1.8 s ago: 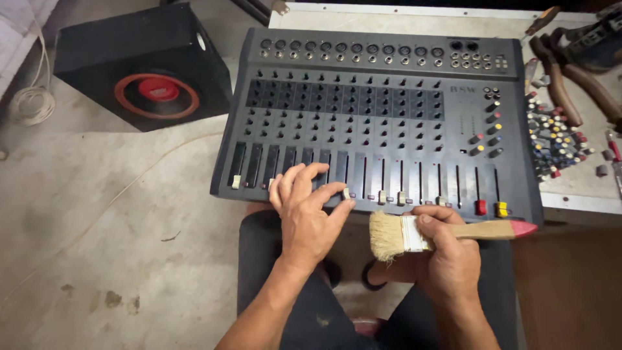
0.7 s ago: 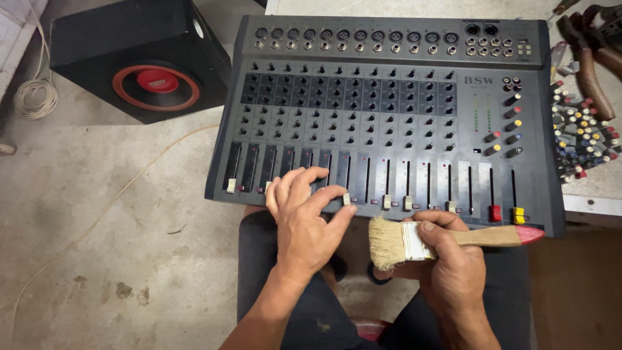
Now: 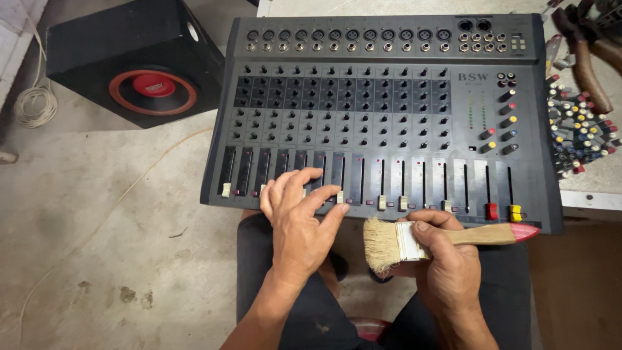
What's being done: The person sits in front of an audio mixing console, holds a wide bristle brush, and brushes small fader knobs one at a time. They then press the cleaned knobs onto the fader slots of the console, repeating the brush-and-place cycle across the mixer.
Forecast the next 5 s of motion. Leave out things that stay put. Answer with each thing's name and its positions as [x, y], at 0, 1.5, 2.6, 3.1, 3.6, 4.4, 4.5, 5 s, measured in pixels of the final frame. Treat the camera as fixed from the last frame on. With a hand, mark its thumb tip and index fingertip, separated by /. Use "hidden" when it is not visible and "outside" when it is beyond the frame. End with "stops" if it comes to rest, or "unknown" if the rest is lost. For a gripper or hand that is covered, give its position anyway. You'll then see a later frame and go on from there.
wide bristle brush with red-tipped wooden handle: [441, 238] [437, 243] [466, 192] [455, 199] [442, 203] [437, 205] stops
left hand: [346, 209]/[337, 193] [333, 214]/[331, 197] [344, 200]/[345, 185] [335, 199]/[337, 184] stops
right hand: [422, 224]/[413, 216] [417, 230]/[408, 219] [446, 176]/[445, 168] [433, 185]/[431, 178] [421, 189]/[420, 182] [416, 190]/[415, 183] stops

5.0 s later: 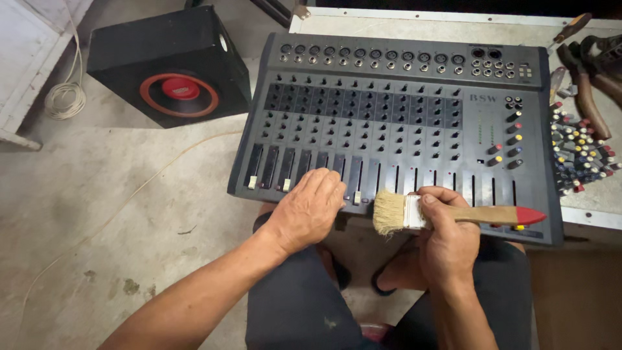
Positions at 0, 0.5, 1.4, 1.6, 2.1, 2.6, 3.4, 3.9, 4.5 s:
wide bristle brush with red-tipped wooden handle: [450, 214] [448, 213] [428, 219] [427, 219] [415, 214] [404, 216] [411, 229] [344, 214] [332, 205]
small cream fader knob: [339, 195] [339, 194] hidden hidden hidden hidden [321, 220] [296, 215] [295, 226]
left hand: [341, 205]/[341, 185] [338, 204]/[338, 190] [322, 209]/[322, 194] [323, 209]/[319, 200] [317, 202]/[312, 192] [306, 197]/[306, 190] [319, 224]/[319, 206] [300, 211]/[299, 190] [298, 202]/[294, 179]
right hand: [429, 197]/[427, 192] [426, 196]/[424, 190] [408, 204]/[406, 199] [406, 203]/[403, 196] [394, 199]/[393, 193] [384, 201]/[382, 195] [392, 216]/[390, 208] [325, 216]/[329, 180] [312, 207]/[319, 167]

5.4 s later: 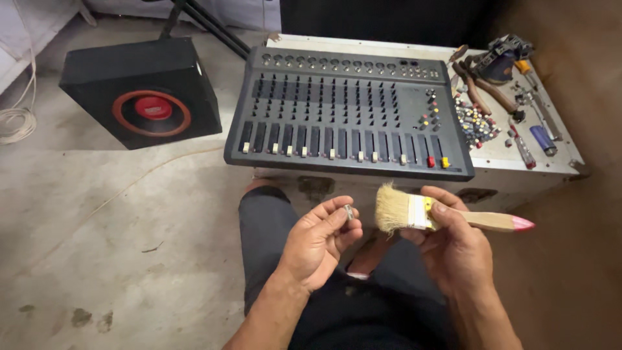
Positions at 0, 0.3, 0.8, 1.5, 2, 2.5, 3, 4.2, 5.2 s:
wide bristle brush with red-tipped wooden handle: [447, 216] [424, 236] [439, 234] [444, 234] [433, 240] [435, 239] [438, 233] [426, 239] [422, 234]
small cream fader knob: [349, 212] [349, 214] [343, 218] [347, 222] [342, 220] [337, 218] [342, 216] [344, 220] hidden
left hand: [339, 210]/[347, 202] [341, 215]/[345, 207] [333, 217]/[338, 207] [342, 224]/[346, 214] [340, 226]/[342, 219] [323, 212]/[332, 208] [331, 219]/[330, 216] [337, 227]/[335, 214] [335, 225]/[338, 218]
right hand: [440, 205]/[427, 191] [401, 235]/[392, 219] [419, 228]/[413, 211] [426, 229]/[424, 208] [413, 233]/[405, 217] [412, 230]/[404, 221] [424, 220]/[411, 206] [413, 225]/[400, 218] [405, 226]/[400, 212]

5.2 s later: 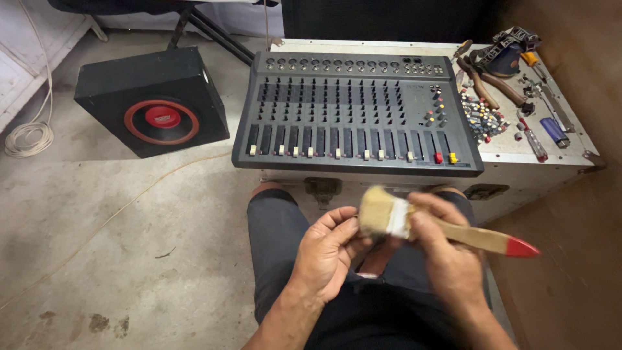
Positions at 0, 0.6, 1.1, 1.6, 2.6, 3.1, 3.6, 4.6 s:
wide bristle brush with red-tipped wooden handle: [439, 227] [441, 239] [445, 233] [436, 236] [437, 233] [443, 225] [452, 232] [446, 237]
right hand: [421, 220]/[415, 206] [421, 224]/[410, 226] [425, 219]/[416, 216] [415, 223]/[403, 218] [423, 219]/[408, 217] [429, 214]/[422, 195] [436, 223]/[427, 211] [435, 232]/[422, 215]

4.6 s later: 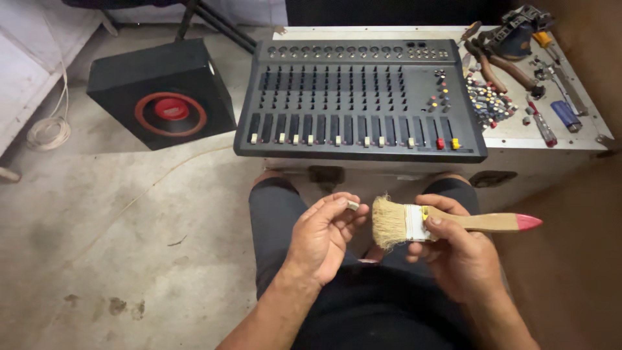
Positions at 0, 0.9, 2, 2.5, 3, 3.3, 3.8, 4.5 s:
wide bristle brush with red-tipped wooden handle: [448, 223] [427, 235] [475, 222] [445, 241] [438, 250] [454, 243] [467, 233] [463, 236]
small cream fader knob: [353, 205] [373, 215] [378, 221] [367, 215] [368, 214] [368, 210] [373, 212] hidden
left hand: [340, 201]/[348, 197] [363, 208]/[370, 210] [362, 214]/[371, 215] [355, 207]/[361, 207] [356, 207]/[362, 207] [354, 207]/[360, 207] [362, 215]/[364, 209] [368, 220]/[367, 209]
right hand: [436, 218]/[424, 201] [403, 235]/[394, 227] [457, 206]/[452, 191] [415, 232]/[406, 223] [403, 240]/[396, 233] [424, 232]/[417, 224] [438, 215]/[435, 204] [438, 222]/[436, 207]

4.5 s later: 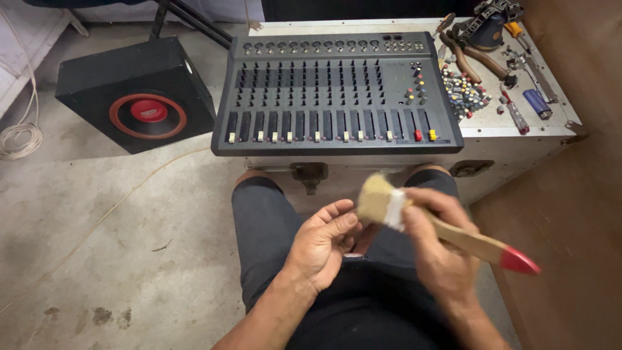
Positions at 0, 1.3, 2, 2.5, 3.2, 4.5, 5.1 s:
wide bristle brush with red-tipped wooden handle: [437, 227] [433, 228] [440, 228] [440, 225] [427, 231] [447, 210] [431, 231]
left hand: [349, 216]/[348, 205] [346, 214]/[350, 205] [338, 211]/[343, 205] [333, 206]/[343, 203] [337, 211]/[341, 210] [341, 215]/[340, 210] [342, 214]/[335, 197]
right hand: [414, 215]/[411, 200] [406, 216]/[397, 210] [416, 217]/[406, 214] [415, 212]/[406, 209] [399, 219]/[394, 214] [433, 201]/[434, 178] [400, 222]/[398, 204]

